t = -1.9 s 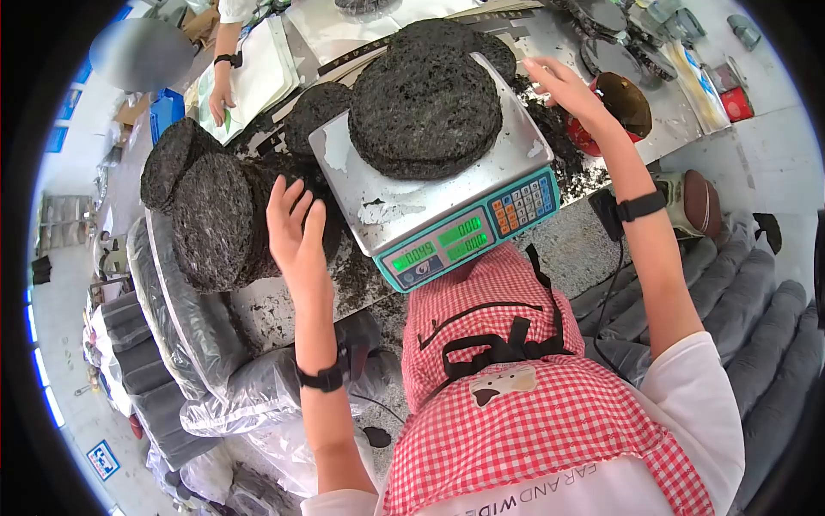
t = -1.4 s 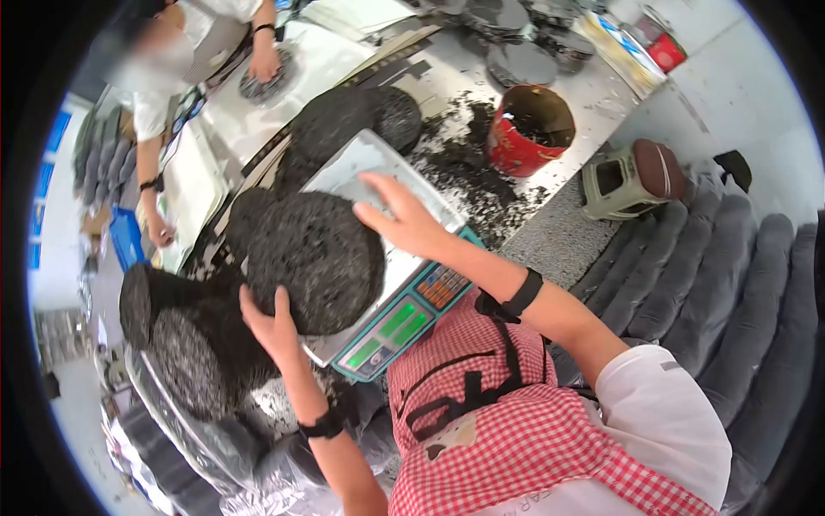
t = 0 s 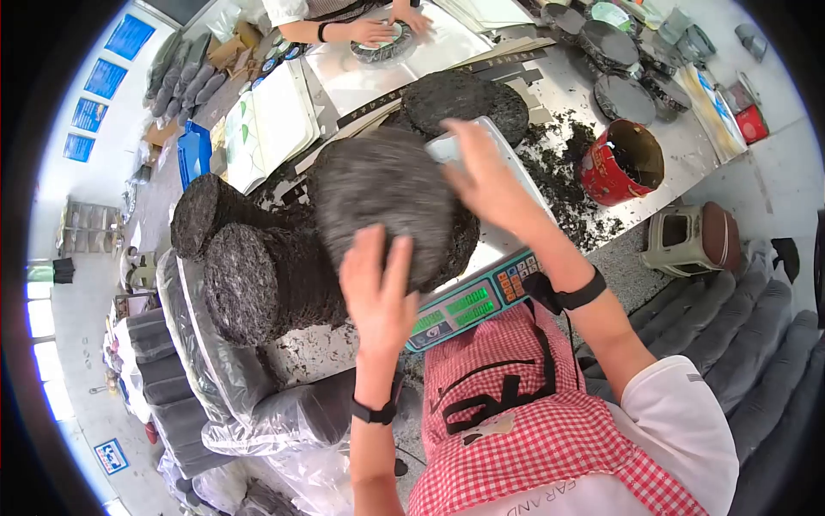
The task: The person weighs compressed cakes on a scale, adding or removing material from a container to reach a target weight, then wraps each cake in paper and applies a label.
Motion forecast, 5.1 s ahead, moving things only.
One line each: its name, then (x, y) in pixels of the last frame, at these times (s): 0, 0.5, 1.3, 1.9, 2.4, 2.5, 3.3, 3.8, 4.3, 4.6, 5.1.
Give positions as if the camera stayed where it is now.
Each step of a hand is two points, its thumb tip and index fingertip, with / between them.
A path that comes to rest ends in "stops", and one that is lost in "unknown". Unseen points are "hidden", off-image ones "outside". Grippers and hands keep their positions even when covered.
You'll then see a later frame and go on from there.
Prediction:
round dried seaweed cake: (383, 206) (404, 216) stops
red patterned tin: (623, 163) (621, 165) (636, 151) (636, 151) (637, 152) (648, 163) (630, 262) (627, 264) (633, 275) (633, 276) (634, 260)
loose seaweed scraps: (562, 181) (562, 181) (562, 181) (562, 181) (566, 179) (568, 171) (569, 150) (573, 152) (562, 152) (573, 144) (597, 135)
left hand: (393, 290)/(395, 240) (293, 314)/(272, 288) (630, 256)/(638, 239) (578, 240)/(555, 221) (587, 233)/(558, 205) (588, 207)/(557, 183) (633, 232)/(633, 221) (579, 231)/(565, 214) (535, 163)/(520, 162) (549, 162)/(530, 156) (625, 175)/(620, 161)
right hand: (447, 171)/(456, 128) (631, 196)/(642, 179) (554, 174)/(553, 168) (651, 144)/(649, 132) (645, 171)/(650, 158) (659, 185)/(662, 175) (630, 279)/(630, 278) (635, 281)/(635, 279) (642, 292)/(642, 290) (644, 291)/(643, 289) (646, 274)/(644, 271)

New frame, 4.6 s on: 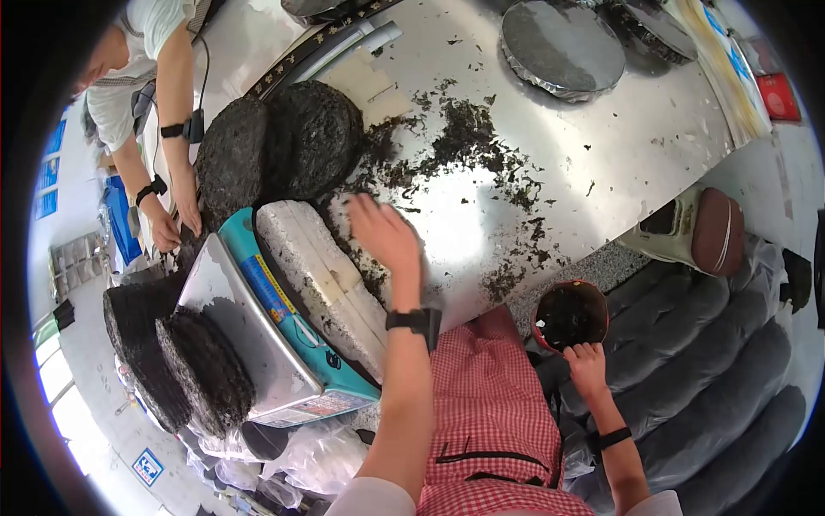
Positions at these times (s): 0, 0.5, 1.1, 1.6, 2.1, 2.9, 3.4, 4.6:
red patterned tin: (570, 317) (577, 293) (644, 331) (410, 195) (440, 153) stops
loose seaweed scraps: (438, 155) (469, 145) (370, 188) hidden hidden hidden hidden hidden
plastic-wrapped seaweed cake: (562, 49) (562, 49) (562, 49) (562, 49) (562, 49) (599, 36) (725, 25) (728, 48)
left hand: (392, 200)/(364, 193) (543, 202)/(535, 177) (432, 235)/(409, 206) (447, 362)/(436, 345) (583, 139)/(554, 136) (612, 65)/(594, 72) (728, 21)/(714, 20) (728, 44)/(715, 36)
right hand: (571, 357)/(570, 355) (576, 336)/(576, 332) (635, 403)/(638, 392) (448, 299)/(446, 294) unknown

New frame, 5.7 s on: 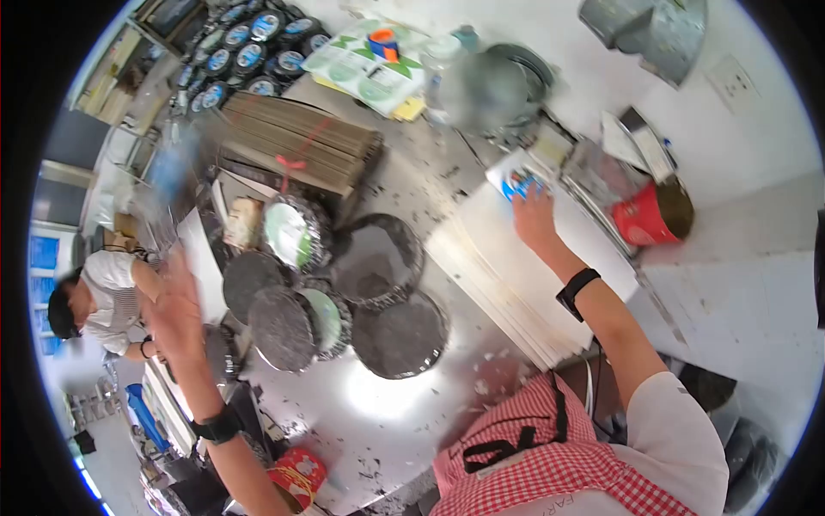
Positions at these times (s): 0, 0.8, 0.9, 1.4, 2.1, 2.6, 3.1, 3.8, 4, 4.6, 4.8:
plastic-wrapped seaweed cake: (400, 334) (441, 344) (452, 337) (441, 349) hidden hidden hidden hidden hidden hidden hidden
plastic-wrapped seaweed cake: (282, 328) (282, 328) (282, 328) (282, 328) (282, 328) (283, 331) (544, 256) (517, 300) (517, 301) (503, 341) (492, 357)
round blue and white label: (525, 184) (523, 185) (536, 176) (445, 357) hidden hidden hidden hidden hidden hidden hidden
round blue and white label: hidden hidden hidden hidden hidden (608, 271) (608, 271) (610, 271) (615, 272) (514, 349) (505, 366)
left hand: (198, 301)/(204, 282) (409, 370)/(409, 355) (420, 365)/(419, 347) (418, 390)/(401, 357) (151, 270)/(138, 263) (271, 361)/(281, 357) (508, 279)/(501, 264) (499, 314)/(488, 302) (499, 317)/(486, 303) (479, 379)/(465, 345) (465, 391)/(457, 355)
right hand: (518, 210)/(521, 201) (527, 197)/(528, 192) (572, 174)/(572, 173) (485, 383)/(456, 379) (567, 257)/(567, 227) (522, 294)/(527, 269) (599, 290)/(603, 288) (601, 295)/(604, 292) (617, 288)/(619, 285) (532, 382)/(517, 369) (508, 401)/(499, 370)

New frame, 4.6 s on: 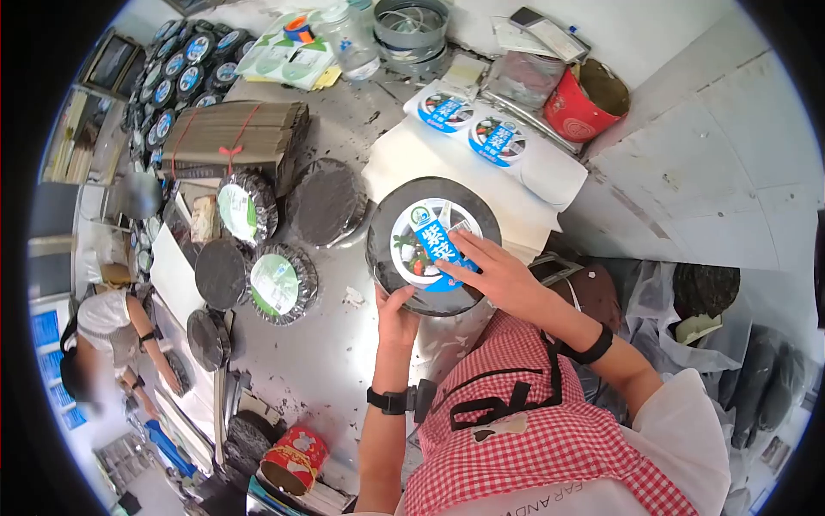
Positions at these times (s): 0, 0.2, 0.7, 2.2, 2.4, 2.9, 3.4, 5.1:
plastic-wrapped seaweed cake: (433, 246) (428, 267) (111, 139) hidden hidden hidden hidden hidden
wrapped seaweed cake with green label: (281, 283) (281, 283) (281, 283) (380, 307) (373, 300) (408, 307) hidden hidden
plastic-wrapped seaweed cake: (326, 203) (326, 203) (326, 203) (326, 203) (326, 203) (326, 203) (326, 203) (396, 311)
round blue and white label: (436, 244) (432, 265) (110, 137) hidden hidden hidden hidden hidden
round blue and white label: (496, 139) (496, 139) (496, 139) (512, 135) (371, 293) (410, 307) hidden hidden
round blue and white label: (446, 111) (446, 111) (446, 111) (446, 111) (446, 111) (446, 111) (446, 111) (395, 309)
left hand: (411, 288)/(394, 258) (402, 305)/(392, 273) (119, 247)/(122, 237) (366, 332)/(364, 330) (357, 331)/(347, 314) (361, 324)/(370, 307) (263, 209)/(268, 210) (360, 330)/(356, 304)
right hand: (468, 279)/(441, 263) (444, 303)/(421, 267) (496, 159)/(497, 151) (520, 177)/(522, 156) (413, 311)/(379, 309) (412, 299)/(386, 272) (439, 132)/(444, 131) (394, 309)/(371, 280)

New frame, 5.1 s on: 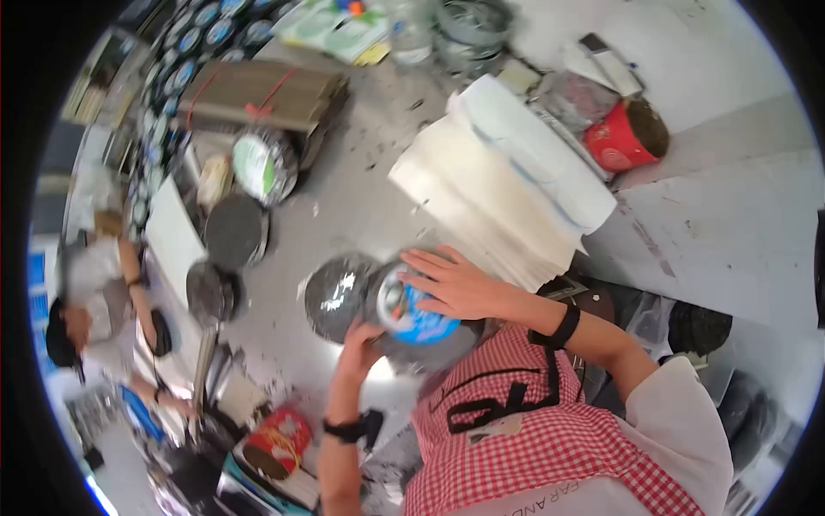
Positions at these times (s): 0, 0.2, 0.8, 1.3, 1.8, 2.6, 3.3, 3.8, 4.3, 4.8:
plastic-wrapped seaweed cake: (423, 310) (254, 206) hidden hidden hidden hidden hidden hidden hidden hidden
plastic-wrapped seaweed cake: (344, 298) (344, 298) (355, 294) (473, 217) (473, 224) (482, 221) (447, 291) hidden hidden hidden
plastic-wrapped seaweed cake: (210, 293) (210, 293) (210, 293) (210, 293) (210, 293) (210, 293) (210, 293) (210, 293) (197, 304) (437, 118)
round blue and white label: (418, 306) (247, 204) hidden hidden hidden hidden hidden hidden hidden hidden
round blue and white label: hidden hidden (586, 192) (586, 192) (590, 192) (682, 200) (459, 288) hidden hidden hidden
round blue and white label: hidden hidden (537, 154) (537, 154) (537, 154) (537, 154) (537, 154) (537, 154) (537, 154) (579, 135)
left hand: (383, 324)/(381, 296) (218, 255)/(225, 246) (326, 297)/(322, 280) (460, 216)/(450, 212) (459, 237)/(455, 228) (467, 246)/(453, 224) (403, 307)/(412, 291) (175, 248)/(183, 245) (201, 319)/(210, 316) (374, 183)/(387, 161)
right hand: (425, 308)/(406, 275) (554, 162)/(563, 139) (493, 220)/(491, 198) (575, 217)/(579, 212) (577, 217)/(581, 210) (661, 221)/(663, 209) (466, 265)/(458, 233) (540, 174)/(545, 162) (545, 177)/(550, 168) (533, 175)/(531, 162)

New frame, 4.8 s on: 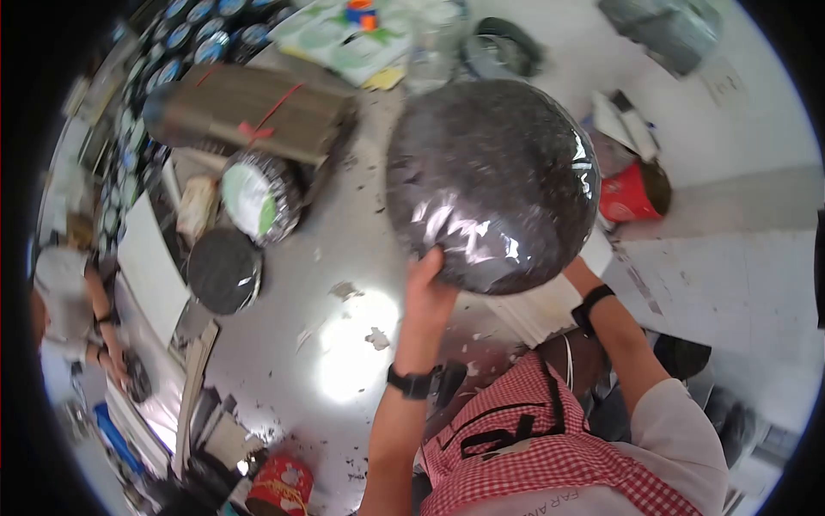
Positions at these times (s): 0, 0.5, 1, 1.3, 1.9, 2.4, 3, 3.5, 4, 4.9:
plastic-wrapped seaweed cake: (492, 186) (457, 287) (465, 313) (441, 373) hidden hidden hidden hidden hidden hidden
plastic-wrapped seaweed cake: (224, 270) (224, 270) (224, 270) (224, 270) (224, 271) (239, 320) (448, 291) (482, 335) hidden hidden
wrapped seaweed cake with green label: (260, 196) (260, 196) (260, 196) (260, 196) (260, 196) (260, 196) (260, 196) (260, 196) (260, 196) (528, 258)
round blue and white label: (600, 196) (671, 187) (481, 312) (445, 357) hidden hidden hidden hidden hidden hidden
round blue and white label: (508, 162) (508, 162) (508, 162) (508, 162) (508, 162) (503, 163) (598, 190) (498, 344) hidden hidden
left hand: (427, 259)/(431, 227) (442, 309)/(424, 290) (445, 356)/(420, 322) (388, 372)/(395, 364) (208, 286)/(210, 297) (253, 335)/(257, 301) (434, 325)/(414, 303) (458, 381)/(446, 341) (230, 213)/(221, 201) (497, 302)/(515, 284)
right hand: (547, 228)/(545, 214) (668, 209)/(665, 207) (513, 353)/(492, 338) (501, 261)/(498, 249) (504, 180)/(510, 173) (500, 180)/(499, 171) (582, 245)/(579, 227) (504, 374)/(487, 345) (559, 245)/(556, 213) (586, 261)/(591, 259)

